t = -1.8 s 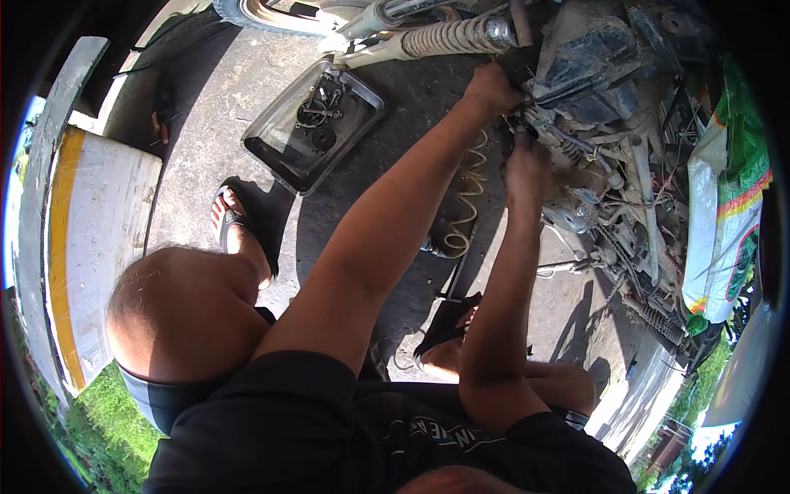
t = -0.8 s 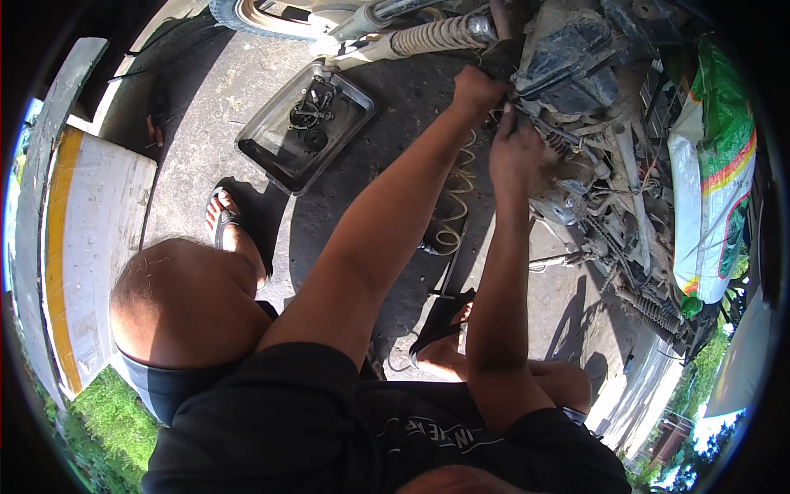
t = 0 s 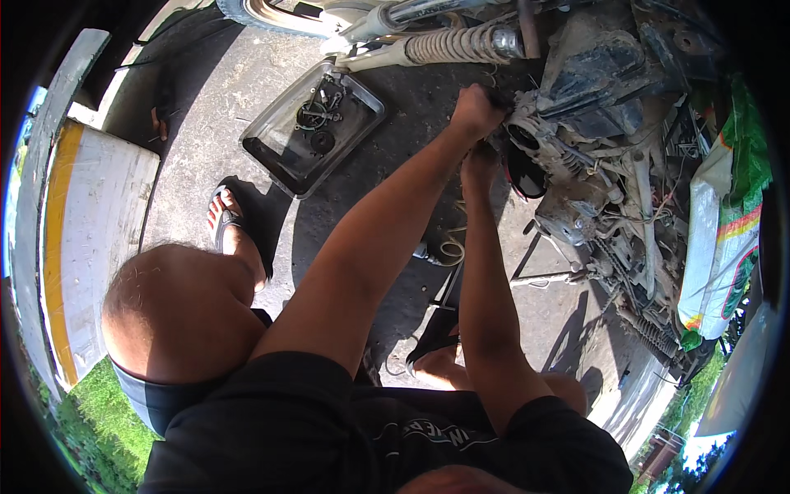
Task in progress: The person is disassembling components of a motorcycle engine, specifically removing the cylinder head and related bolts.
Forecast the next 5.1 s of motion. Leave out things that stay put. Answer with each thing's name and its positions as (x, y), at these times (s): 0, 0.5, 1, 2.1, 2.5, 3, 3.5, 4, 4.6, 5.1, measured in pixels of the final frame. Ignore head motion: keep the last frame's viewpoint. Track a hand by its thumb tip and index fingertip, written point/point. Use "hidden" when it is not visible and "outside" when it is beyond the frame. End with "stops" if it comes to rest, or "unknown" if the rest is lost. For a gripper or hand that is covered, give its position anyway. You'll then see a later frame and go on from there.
left hand: (506, 109)/(501, 99) (506, 108)/(492, 100) (510, 109)/(500, 100) (515, 89)/(514, 66) (523, 89)/(514, 73) (519, 93)/(514, 80) (514, 92)/(508, 74) (516, 96)/(517, 67) (516, 94)/(519, 80) (519, 97)/(518, 84)
right hand: (471, 135)/(474, 137) (463, 132)/(467, 137) (488, 138)/(488, 146) (484, 147)/(480, 149) (465, 131)/(470, 140) (462, 125)/(468, 136) (457, 119)/(474, 129) (475, 94)/(490, 103) (482, 90)/(495, 97) (483, 92)/(493, 97)

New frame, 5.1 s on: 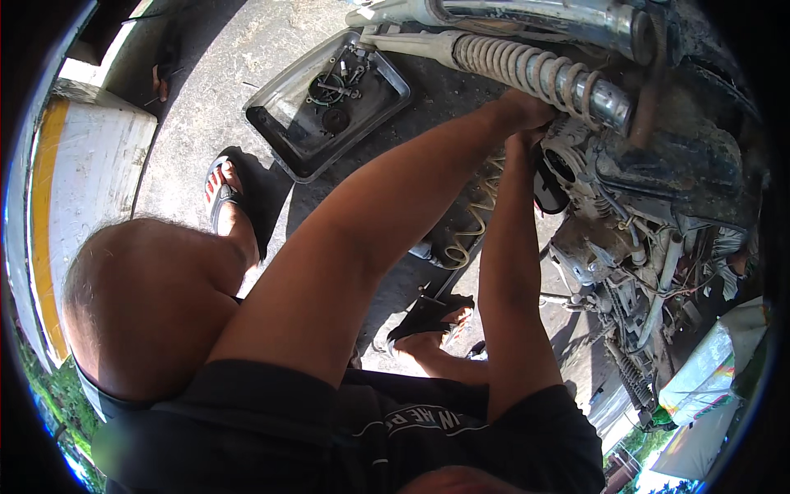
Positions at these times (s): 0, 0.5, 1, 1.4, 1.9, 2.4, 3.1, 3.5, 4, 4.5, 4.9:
left hand: (563, 114)/(564, 99) (566, 117)/(563, 96) (562, 110)/(549, 104) (560, 113)/(563, 100) (567, 112)/(570, 93) (558, 112)/(564, 102) (567, 114)/(561, 96) (559, 113)/(552, 95) (571, 111)/(569, 94) (579, 120)/(578, 107) (588, 116)/(577, 94)
right hand: (524, 95)/(533, 103) (516, 109)/(524, 114) (514, 126)/(514, 124) (508, 101)/(527, 101) (517, 115)/(524, 116) (513, 98)/(525, 98) (505, 123)/(520, 129) (515, 93)/(527, 100) (509, 113)/(519, 121) (505, 99)/(517, 110) (506, 113)/(519, 124)

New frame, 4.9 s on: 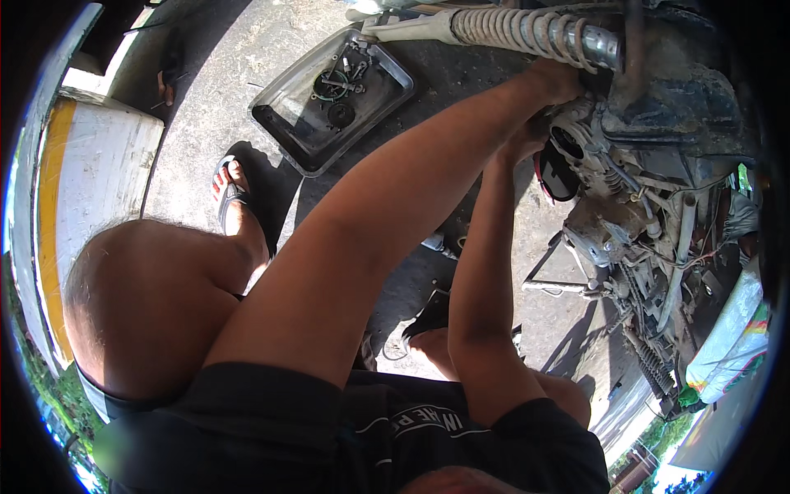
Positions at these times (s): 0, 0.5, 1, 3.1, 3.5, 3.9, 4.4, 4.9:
small metal hand wrench: hidden hidden (553, 119) hidden hidden (543, 118) (537, 112) (531, 106)
left hand: (590, 94)/(577, 74) (584, 88)/(573, 82) (585, 97)/(585, 87) (582, 101)/(582, 88) (574, 115)/(575, 102) (566, 94)/(569, 83) (561, 86)/(564, 75) (561, 75)/(560, 62)
right hand: (509, 98)/(523, 109) (514, 104)/(527, 107) (546, 116)/(533, 122) (506, 91)/(518, 90) (501, 92)/(525, 84) (526, 114)/(522, 118) (518, 93)/(522, 91) (518, 105)/(515, 106)

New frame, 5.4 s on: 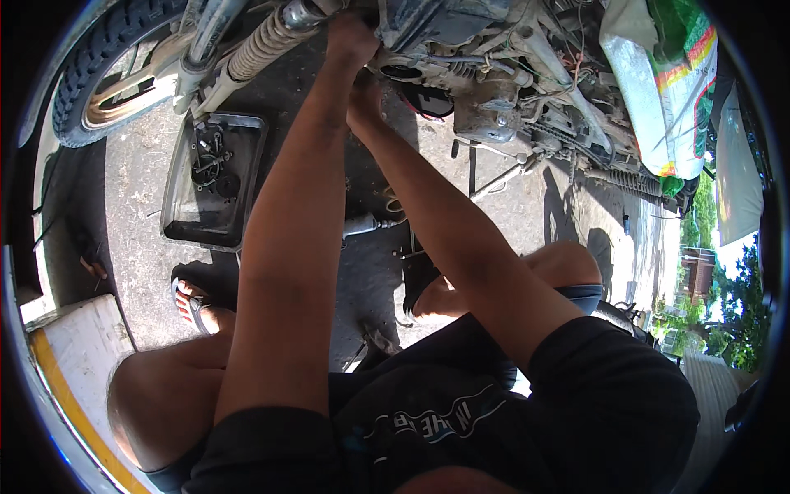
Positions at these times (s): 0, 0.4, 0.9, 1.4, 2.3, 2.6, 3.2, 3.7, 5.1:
yellow coiled air hose: (393, 204) (393, 204) (393, 204) (393, 204) (378, 147) (307, 69) (300, 80) (375, 206) (334, 92)
right hand: (339, 74)/(342, 67) (331, 67)/(333, 66) (353, 80)/(355, 87) (371, 142)/(371, 143) (386, 232)/(384, 219) (341, 261)/(338, 250) (332, 260)/(342, 256) (383, 264)/(386, 254) (399, 136)/(402, 121)

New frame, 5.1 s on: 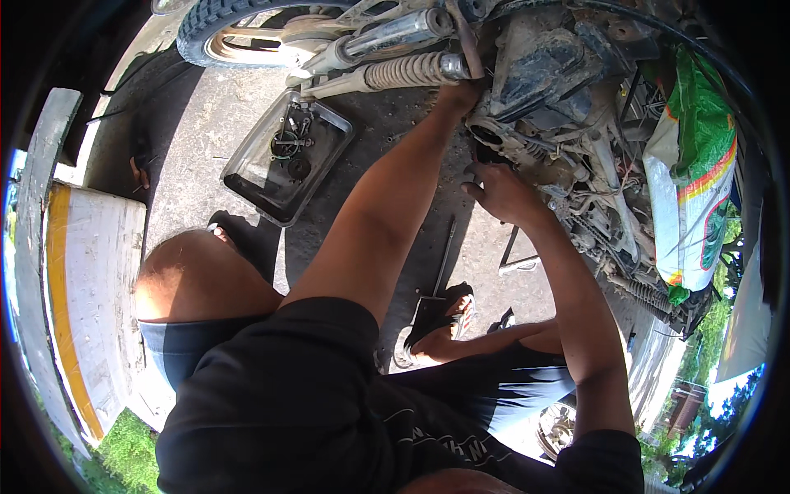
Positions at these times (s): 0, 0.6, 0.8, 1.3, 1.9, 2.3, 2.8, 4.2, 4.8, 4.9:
left hand: (483, 90)/(478, 80) (488, 83)/(479, 85) (483, 85)/(476, 84) (488, 88)/(476, 85) (482, 87)/(473, 91) (478, 86)/(470, 88) (467, 108)/(464, 112) stops
right hand: (467, 188)/(473, 176) (477, 170)/(488, 163) (483, 158)/(495, 151) (484, 164)/(495, 153) (480, 169)/(491, 161) (481, 170)/(492, 162) (480, 170)/(492, 165) (490, 155)/(503, 145) stops

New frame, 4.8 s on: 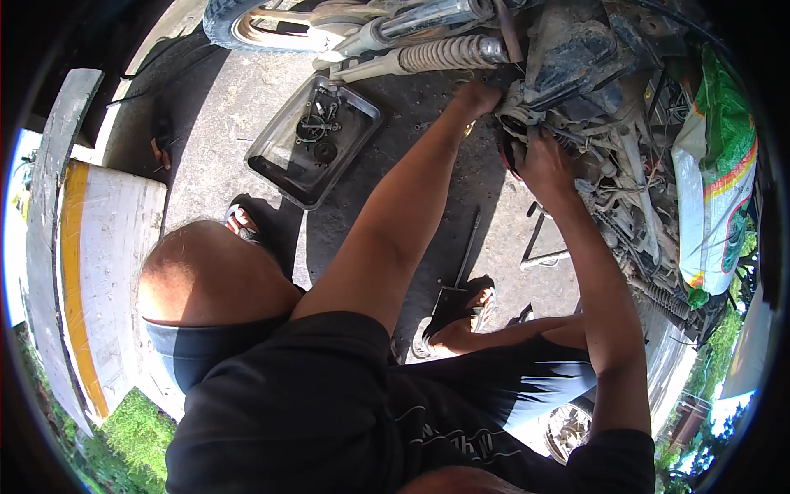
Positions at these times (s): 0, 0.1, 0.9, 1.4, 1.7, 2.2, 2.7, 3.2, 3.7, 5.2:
left hand: (498, 95)/(493, 107) (498, 96)/(493, 109) (482, 88)/(483, 99) (430, 94)/(415, 92) (511, 97)/(500, 92) (513, 100)/(505, 100) (508, 100)/(501, 99) (513, 97)/(503, 95) (513, 96)/(506, 95) (505, 98)/(499, 92)

